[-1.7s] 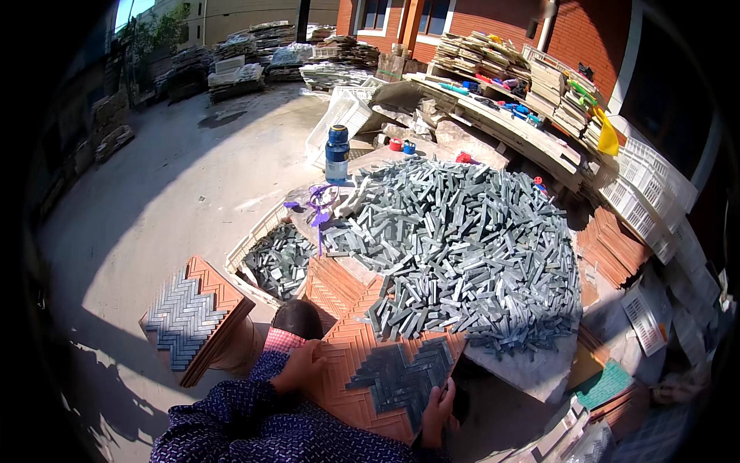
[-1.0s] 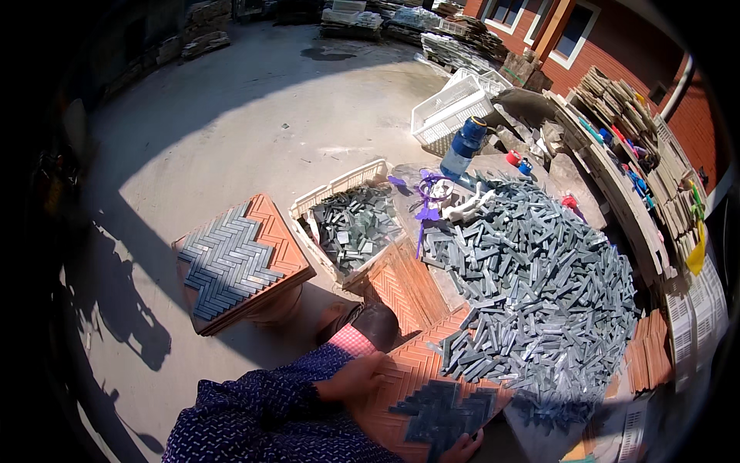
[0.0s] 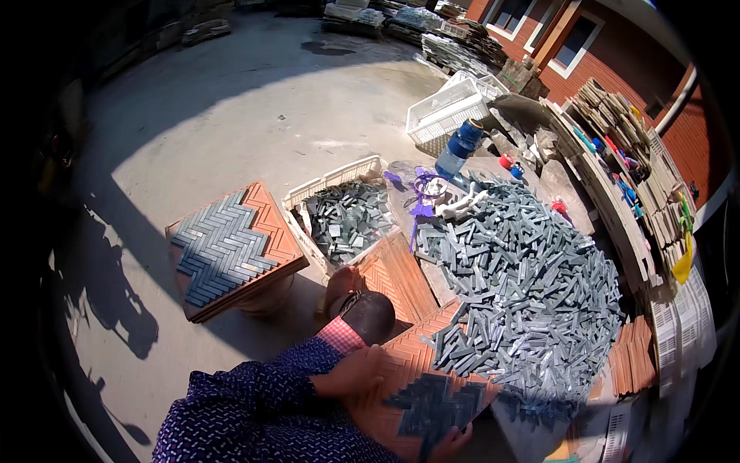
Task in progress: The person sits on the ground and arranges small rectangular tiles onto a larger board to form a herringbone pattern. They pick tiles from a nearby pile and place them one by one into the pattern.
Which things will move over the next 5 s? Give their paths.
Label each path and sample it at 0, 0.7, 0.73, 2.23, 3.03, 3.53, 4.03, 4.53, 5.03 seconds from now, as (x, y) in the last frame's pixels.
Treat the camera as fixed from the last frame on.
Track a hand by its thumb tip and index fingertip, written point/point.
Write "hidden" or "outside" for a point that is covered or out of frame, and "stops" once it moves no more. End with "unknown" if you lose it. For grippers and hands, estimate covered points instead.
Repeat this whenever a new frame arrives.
left hand: (380, 378)/(378, 356) (364, 323)/(363, 321) (354, 316)/(353, 316) (316, 295)/(317, 294) (315, 334)/(316, 333) (321, 342)/(319, 344) (330, 350)/(325, 355) (325, 344)/(320, 349) (339, 313)/(341, 309)
right hand: (461, 428)/(471, 423) (453, 435)/(469, 432) (453, 433)/(469, 431) (454, 451)/(474, 446) (454, 439)/(473, 440) (456, 426)/(470, 424) (458, 433)/(473, 429) stops

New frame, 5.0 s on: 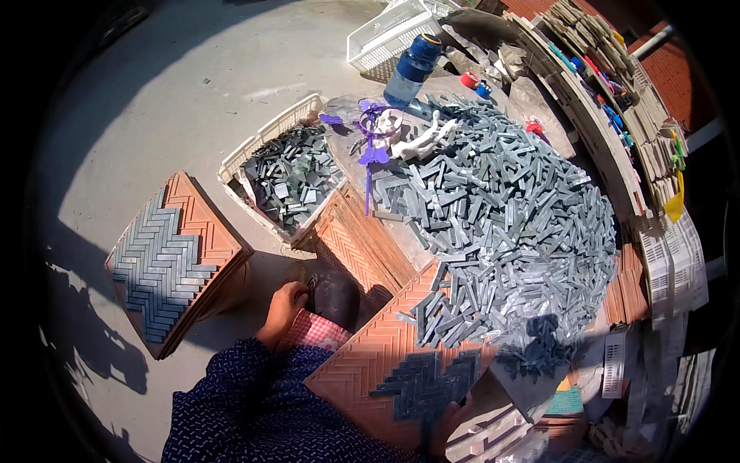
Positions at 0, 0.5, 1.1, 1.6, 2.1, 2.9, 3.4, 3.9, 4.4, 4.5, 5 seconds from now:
dark gray rectangular tile: hidden hidden (389, 342) (380, 357) (381, 356) (383, 355) (383, 357) (371, 364) (372, 384) (372, 388) (379, 392)
gray-green rectangular tile: hidden hidden (419, 327) (440, 363) (440, 361) hidden hidden hidden hidden hidden hidden
left hand: (304, 298)/(306, 291) (373, 338)/(390, 330) (376, 347)/(382, 335) (362, 362)/(370, 351) (364, 359)/(371, 350) (365, 358)/(372, 348) (365, 359)/(373, 348) (351, 369)/(357, 359) (348, 377)/(363, 372) (350, 380)/(366, 375) (355, 375)/(370, 370)
right hand: (455, 401)/(470, 390) (444, 378)/(451, 371) (414, 339)/(425, 333) (440, 376)/(443, 370) (434, 372)/(442, 360) (438, 344)/(442, 340) (428, 359)/(438, 358) (429, 384)/(435, 381) (376, 390)/(380, 384) (381, 390)/(385, 384) (410, 335)/(415, 328)

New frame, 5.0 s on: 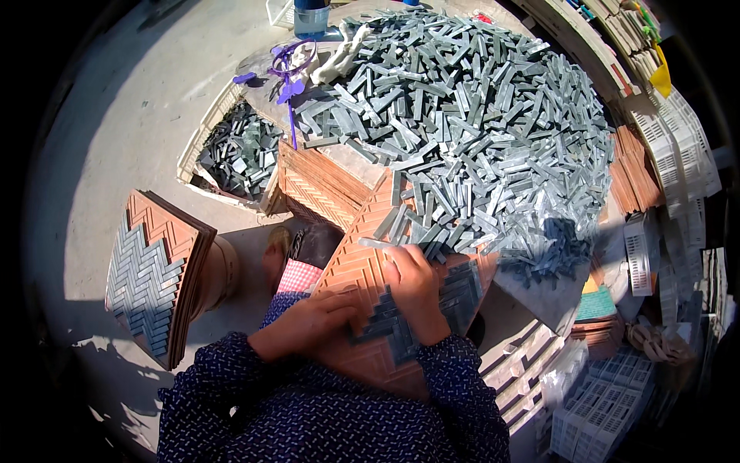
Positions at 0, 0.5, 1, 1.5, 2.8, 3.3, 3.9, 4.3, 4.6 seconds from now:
light gray rectangular tile: (377, 244) (335, 300) (328, 311) (326, 312) hidden hidden hidden hidden hidden
gray rectangular tile: hidden (399, 254) (399, 254) (401, 253) (332, 307) hidden hidden hidden hidden
gray-green rectangular tile: hidden (385, 223) (385, 223) (385, 223) (385, 223) (385, 223) (385, 223) (386, 219) (366, 245)
left hand: (337, 324)/(353, 314) (318, 298)/(324, 283) (310, 323)/(315, 312) (291, 292)/(296, 285) (323, 298)/(324, 292) (340, 316)/(342, 296) (347, 323)/(348, 294) (375, 235)/(371, 215) (349, 257)/(346, 243)
right hand: (388, 264)/(389, 254) (345, 302)/(350, 294) (369, 292)/(369, 283) (392, 272)/(403, 269) (354, 319)/(351, 297) (383, 317)/(385, 294) (384, 321)/(387, 305) (410, 255)/(417, 247) (394, 260)/(399, 253)

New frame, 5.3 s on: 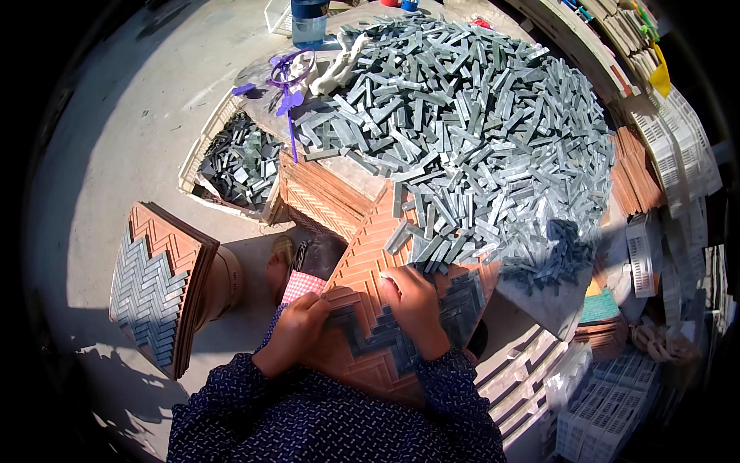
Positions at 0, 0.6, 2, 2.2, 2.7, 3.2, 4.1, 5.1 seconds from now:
gray rectangular tile: (399, 241) (396, 252) (344, 307) (347, 306) (347, 308) hidden hidden hidden
gray-green rectangular tile: hidden hidden (392, 253) (392, 253) (392, 253) (392, 253) (340, 300) (340, 303)
gray-green rectangular tile: hidden hidden hidden hidden hidden hidden (408, 271) (379, 297)
left hand: (325, 317)/(326, 309) (325, 305)/(323, 300) (335, 304)/(334, 299) (336, 303)/(337, 298) (342, 306)/(344, 300) (363, 289)/(357, 278) (328, 310)/(325, 300) (320, 300)/(319, 295)
right hand: (385, 278)/(389, 273) (400, 269)/(407, 258) (365, 314)/(361, 293) (362, 311)/(361, 292) (357, 304)/(361, 294) (382, 309)/(384, 291) (417, 319)/(420, 309) (381, 308)/(392, 294)

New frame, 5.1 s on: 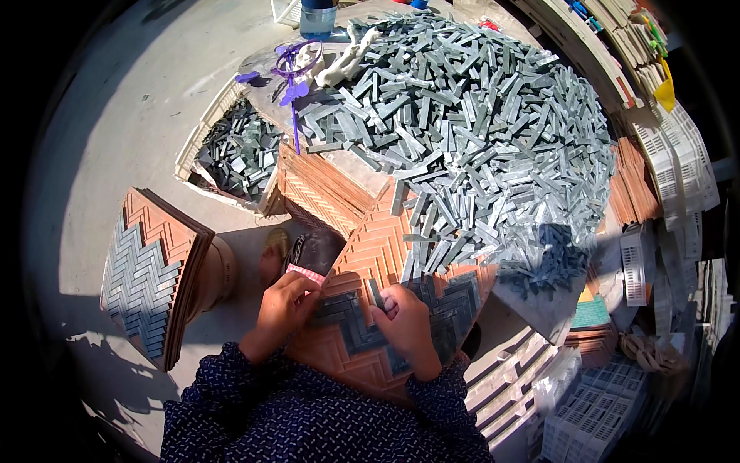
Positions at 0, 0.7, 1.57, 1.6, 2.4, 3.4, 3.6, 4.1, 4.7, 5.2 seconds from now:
gray-green rectangular tile: (376, 294) (350, 295) (338, 286) (337, 286) hidden hidden hidden hidden hidden hidden
gray-green rectangular tile: hidden hidden hidden hidden hidden (413, 258) (375, 281) (371, 291) hidden hidden
left hand: (316, 295)/(316, 290) (335, 296)/(334, 289) (321, 294)/(323, 282) (321, 293)/(323, 282) (338, 290)/(337, 282) (326, 286)/(326, 282) (329, 288)/(327, 284) (334, 285)/(335, 281) (365, 279)/(361, 273) (388, 251)/(386, 237)
right hand: (377, 305)/(389, 291) (370, 300)/(370, 282) (418, 302)/(422, 295) (418, 302)/(422, 295) (400, 279)/(412, 273) (404, 275)/(413, 270) (383, 287)/(387, 280) (370, 285)/(369, 272) (421, 280)/(427, 271) (406, 261)/(427, 249)

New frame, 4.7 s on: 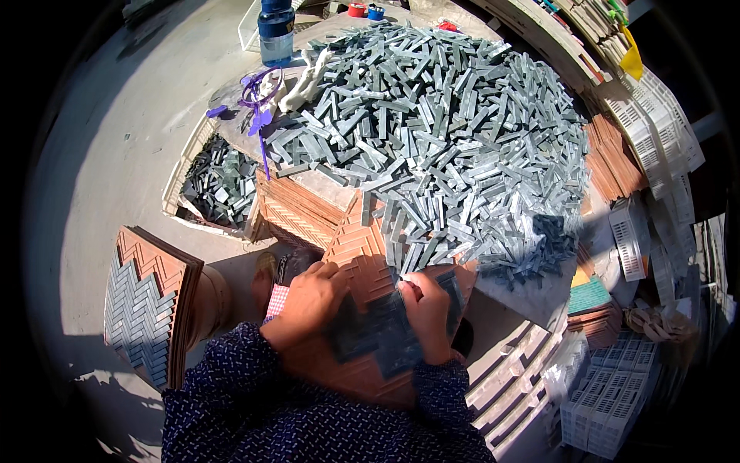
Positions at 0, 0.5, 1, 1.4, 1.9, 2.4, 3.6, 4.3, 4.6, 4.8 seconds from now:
gray rectangular tile: (391, 253) (379, 249) (328, 290) (332, 286) (334, 288) hidden hidden hidden hidden hidden
light gray rectangular tile: hidden hidden (400, 251) (405, 253) (404, 256) (375, 275) hidden hidden hidden hidden
left hand: (345, 291)/(340, 286) (366, 262)/(362, 249) (313, 300)/(315, 289) (317, 296)/(318, 290) (321, 298)/(322, 288) (324, 292)/(326, 285) (376, 255)/(373, 238) (317, 287)/(317, 274) (320, 280)/(322, 271) (307, 281)/(309, 274)
right hand: (401, 286)/(405, 276) (384, 269)/(403, 255) (391, 267)/(407, 260) (396, 273)/(411, 260) (400, 274)/(411, 261) (383, 292)/(387, 284) (424, 346)/(429, 339) (422, 349)/(428, 342) (422, 351)/(428, 344) (411, 348)/(417, 340)

